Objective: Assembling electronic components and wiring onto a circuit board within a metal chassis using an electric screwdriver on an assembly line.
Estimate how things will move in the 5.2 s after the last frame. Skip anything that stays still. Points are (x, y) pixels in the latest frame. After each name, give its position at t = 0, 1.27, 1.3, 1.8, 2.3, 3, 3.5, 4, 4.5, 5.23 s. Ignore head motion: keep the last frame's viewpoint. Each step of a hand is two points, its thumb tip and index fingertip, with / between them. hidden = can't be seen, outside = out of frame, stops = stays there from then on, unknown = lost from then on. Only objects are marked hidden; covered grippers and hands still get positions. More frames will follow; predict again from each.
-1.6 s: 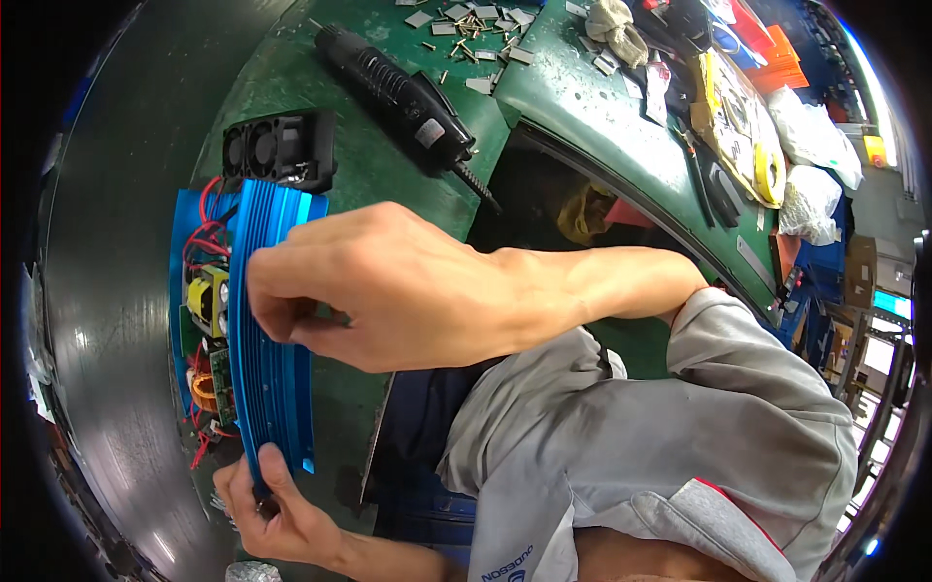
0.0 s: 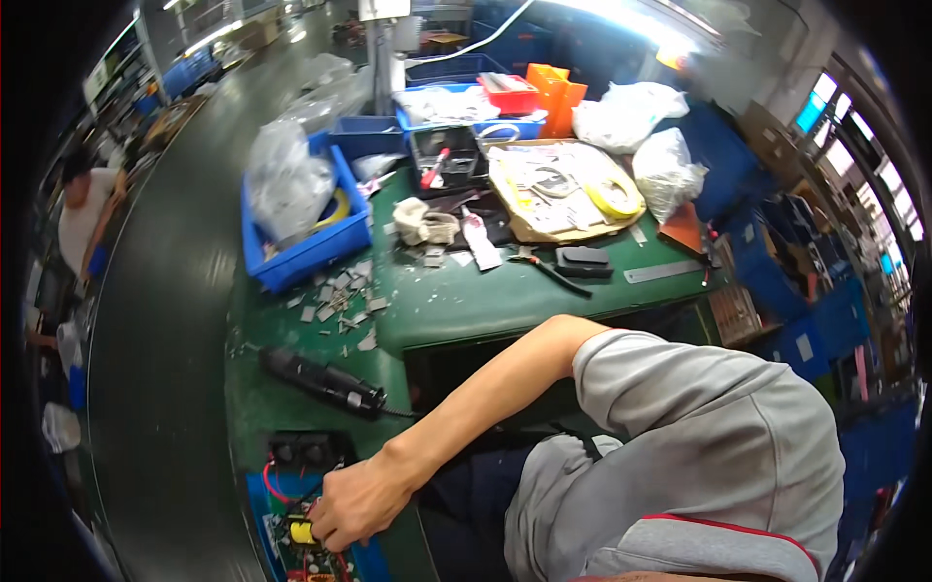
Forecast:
blue inverter chassis with circuit board: (309, 533) (326, 557) stops
black electric screwdriver: (323, 381) (323, 381) (323, 381) (323, 381) (323, 381) (323, 381) (323, 381) (356, 398) (471, 535) (457, 536)
right hand: (369, 545)/(341, 536) (382, 541)/(359, 554) (383, 540)/(360, 552) (400, 527)/(380, 533) (424, 579)/(394, 578) (395, 543)/(386, 544) (390, 535)/(371, 535) (384, 418)/(352, 371) (517, 534)/(482, 519) (489, 539)/(472, 525)

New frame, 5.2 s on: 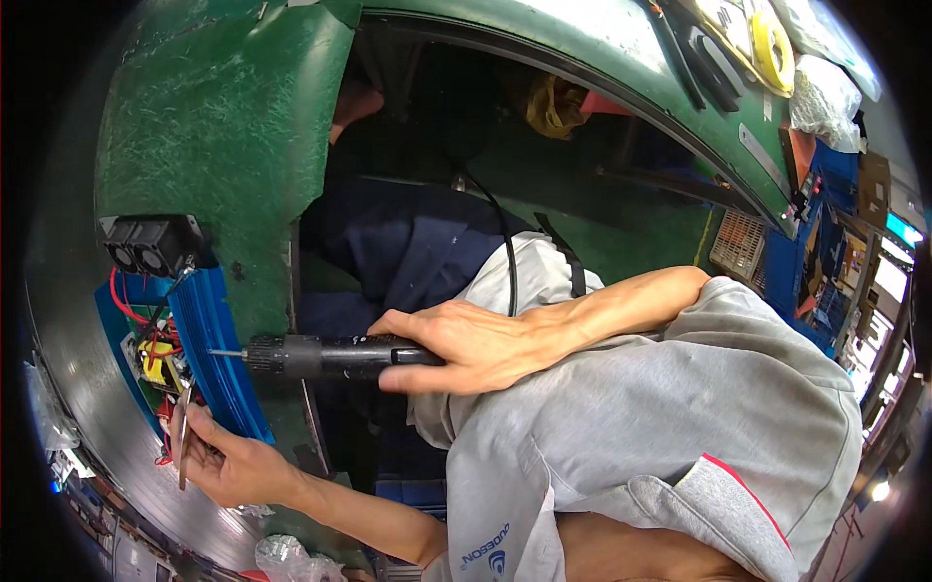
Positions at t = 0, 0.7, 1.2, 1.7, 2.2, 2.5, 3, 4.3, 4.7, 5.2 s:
black electric screwdriver: (349, 356) (384, 343) (379, 338) (382, 340) (388, 334) (386, 285) (388, 283) (373, 345) (385, 322) (360, 384)
metal tweezers: (184, 439) (221, 423) (223, 421) (250, 401) (278, 421) (234, 408) (260, 485) stops
left hand: (183, 413)/(174, 410) (213, 409)/(204, 406) (217, 411)/(203, 408) (235, 393)/(213, 380) (246, 388)/(221, 371) (224, 395)/(197, 391) (249, 497)/(244, 499) (247, 509)/(248, 507) (244, 484)/(239, 482) (235, 494)/(228, 491)
right hand: (391, 381)/(377, 338) (409, 299)/(419, 365) (421, 368)/(427, 356) (421, 365)/(429, 340) (408, 301)/(426, 348) (407, 257)/(428, 299) (424, 273)/(417, 284) (407, 335)/(394, 322) (422, 320)/(403, 307) (391, 376)/(381, 353)

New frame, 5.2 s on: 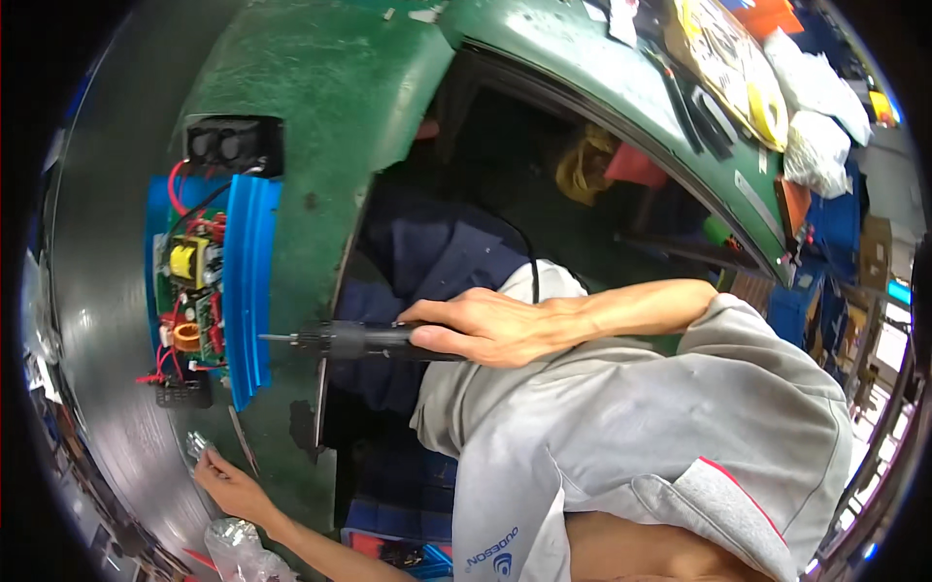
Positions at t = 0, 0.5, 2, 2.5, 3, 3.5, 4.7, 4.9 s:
black electric screwdriver: (382, 342) (362, 351) (398, 366) (411, 363) (429, 300) (420, 317) (357, 334) (376, 351)
small gray metal clamp strip: hidden (205, 373) (241, 343) hidden hidden hidden hidden hidden
left hand: (206, 453)/(199, 449) (192, 393)/(187, 376) (237, 385)/(236, 362) (259, 383)/(246, 361) (221, 467)/(212, 465) (204, 459)/(207, 453) (200, 348)/(196, 337) (205, 342)/(203, 330)
right hand: (415, 336)/(404, 326) (394, 353)/(394, 337) (417, 325)/(415, 387) (417, 328)/(416, 389) (450, 292)/(458, 309) (447, 308)/(434, 308) (390, 325)/(389, 332) (396, 309)/(421, 371)

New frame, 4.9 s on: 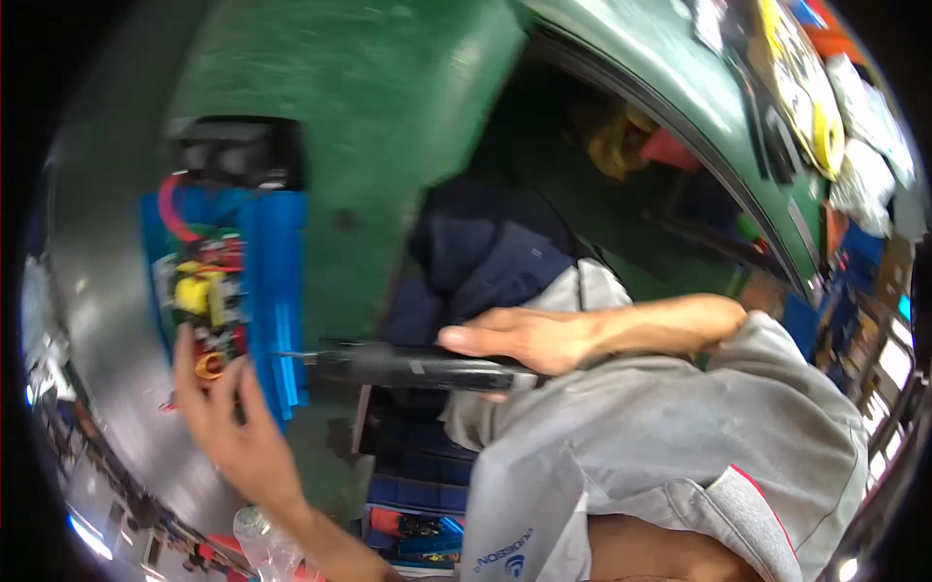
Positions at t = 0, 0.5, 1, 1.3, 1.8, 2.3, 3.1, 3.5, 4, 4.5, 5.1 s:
black electric screwdriver: (422, 370) (449, 363) (467, 357) (465, 357) (465, 359) (490, 306) (470, 305) (465, 311) (421, 338) (410, 334) (450, 339)
left hand: (234, 366)/(231, 354) (266, 375)/(263, 358) (263, 366)/(258, 355) (263, 365)/(258, 353) (294, 386)/(266, 354) (256, 405)/(232, 388) (247, 456)/(249, 455) (216, 467)/(216, 459) (206, 352)/(199, 337) (224, 330)/(223, 317) (255, 340)/(253, 328)
right hand: (447, 331)/(467, 386) (460, 325)/(449, 391) (469, 318)/(459, 393) (471, 318)/(457, 391) (478, 337)/(471, 382) (509, 308)/(507, 330) (509, 301)/(481, 306) (506, 309)/(476, 310) (460, 337)/(440, 323) (448, 327)/(429, 330) (465, 295)/(446, 371)

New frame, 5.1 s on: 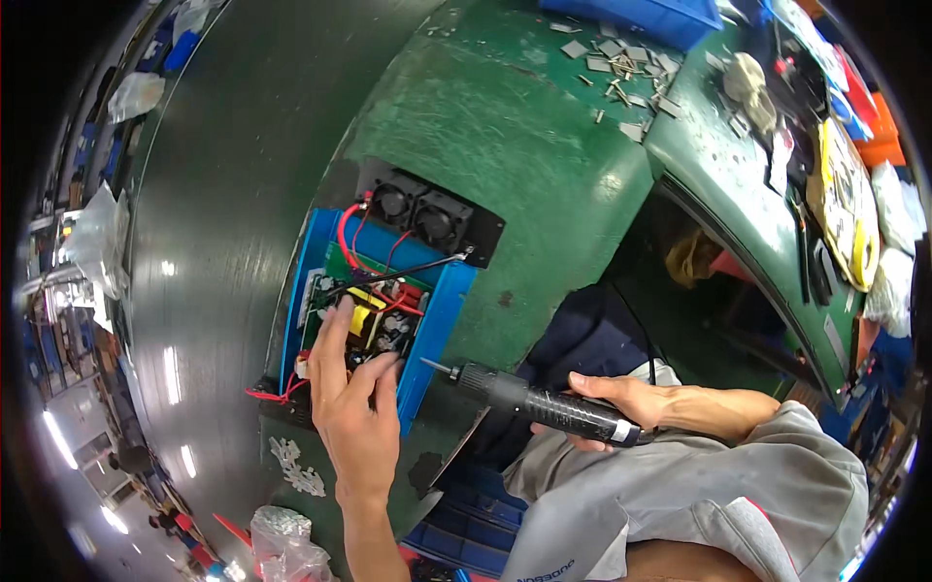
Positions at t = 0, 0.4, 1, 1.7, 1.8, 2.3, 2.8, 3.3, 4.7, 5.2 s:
blue inverter chassis with circuit board: (371, 320) (371, 320) (309, 211) (238, 215) stops
blue inverter chassis with circuit board: hidden hidden hidden hidden hidden (441, 572) outside (434, 323) (385, 307) (394, 302)
black electric screwdriver: (542, 404) (547, 403) (564, 368) (503, 141) (526, 127) (523, 101) (542, 99) stops
left hand: (381, 368)/(383, 358) (389, 395)/(396, 357) (310, 297)/(292, 270) (359, 553)/(351, 545) (399, 565)/(389, 556) outside outside (410, 434)/(425, 423) (303, 341)/(295, 313) (401, 418)/(385, 419)
right hand: (566, 371)/(530, 430) (573, 374)/(548, 428) (598, 359)/(572, 388) (556, 185)/(568, 129) (537, 173)/(550, 121) (483, 122)/(467, 95) (444, 239)/(421, 217) (628, 199)/(611, 179) (539, 260)/(523, 214) (522, 281)/(530, 246)

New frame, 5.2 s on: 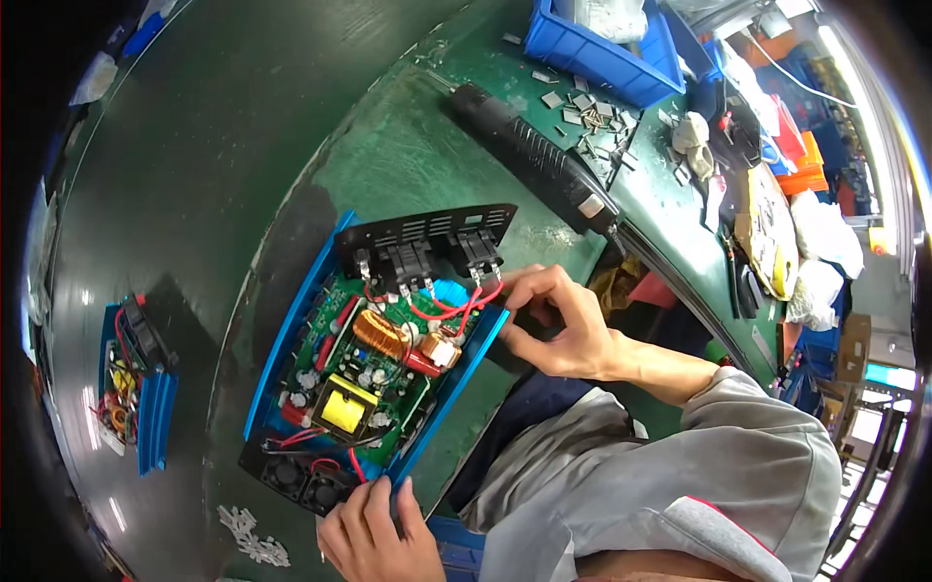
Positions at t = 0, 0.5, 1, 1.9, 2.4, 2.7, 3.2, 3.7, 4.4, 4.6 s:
black electric screwdriver: (534, 157) (534, 157) (534, 157) (534, 157) (534, 157) (534, 157) (534, 157) (569, 228) (506, 444) (512, 445)
metal tweezers: (327, 532) (327, 532) (327, 532) (319, 556) (313, 563) (326, 554) (351, 516) (382, 479) (332, 474) (330, 476)
small gray metal clamp strip: hidden hidden hidden hidden hidden (356, 532) (385, 459) hidden hidden hidden
left hand: (400, 485)/(382, 489) (402, 469)/(391, 470) (406, 477)/(386, 474) (322, 552)/(309, 546) (312, 566)/(300, 551) (325, 560)/(308, 540) (359, 501)/(347, 495) (388, 450)/(380, 453) (338, 449)/(314, 442) (337, 450)/(313, 443)
right hand: (502, 333)/(516, 301) (531, 244)/(527, 220) (520, 315)/(519, 290) (262, 498)/(252, 503) (296, 539)/(291, 535) (359, 522)/(350, 527) (488, 311)/(467, 286) (594, 279)/(610, 214) (536, 472)/(523, 438) (545, 460)/(527, 439)

